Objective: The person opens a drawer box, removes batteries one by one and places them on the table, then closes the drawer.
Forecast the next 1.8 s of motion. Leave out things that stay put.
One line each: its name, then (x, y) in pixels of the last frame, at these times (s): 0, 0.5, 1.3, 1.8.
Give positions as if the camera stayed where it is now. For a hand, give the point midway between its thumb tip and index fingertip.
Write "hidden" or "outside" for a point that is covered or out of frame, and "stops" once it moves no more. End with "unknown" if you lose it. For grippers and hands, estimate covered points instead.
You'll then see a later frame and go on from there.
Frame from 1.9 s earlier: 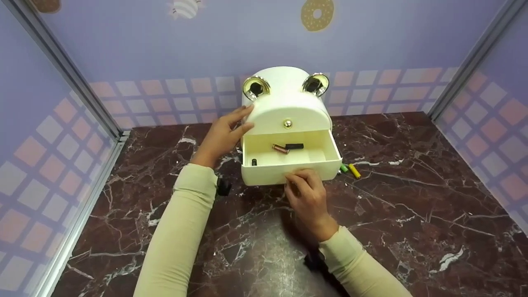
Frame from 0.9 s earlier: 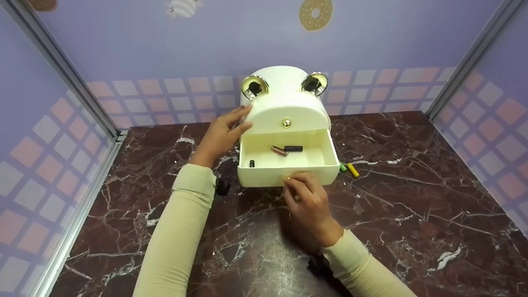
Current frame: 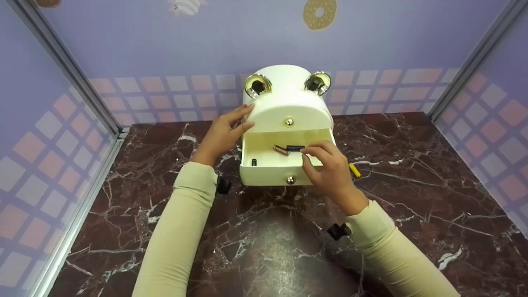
right hand: (300, 150) (301, 165) (300, 164) (297, 146)

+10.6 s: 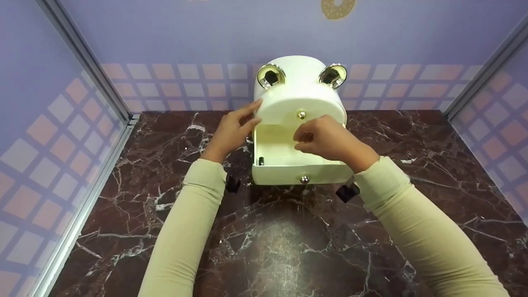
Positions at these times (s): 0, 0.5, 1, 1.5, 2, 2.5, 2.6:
right hand: (293, 142) (280, 157) (278, 166) (286, 167) (278, 166) (272, 166) (274, 164)

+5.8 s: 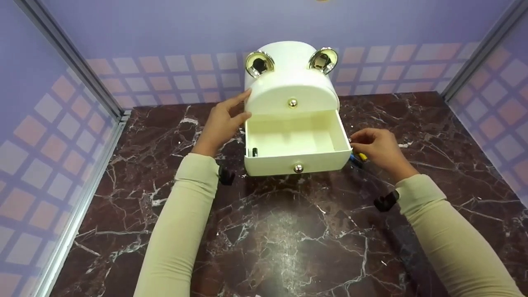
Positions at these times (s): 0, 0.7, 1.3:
right hand: (346, 139) (343, 158) (346, 161)

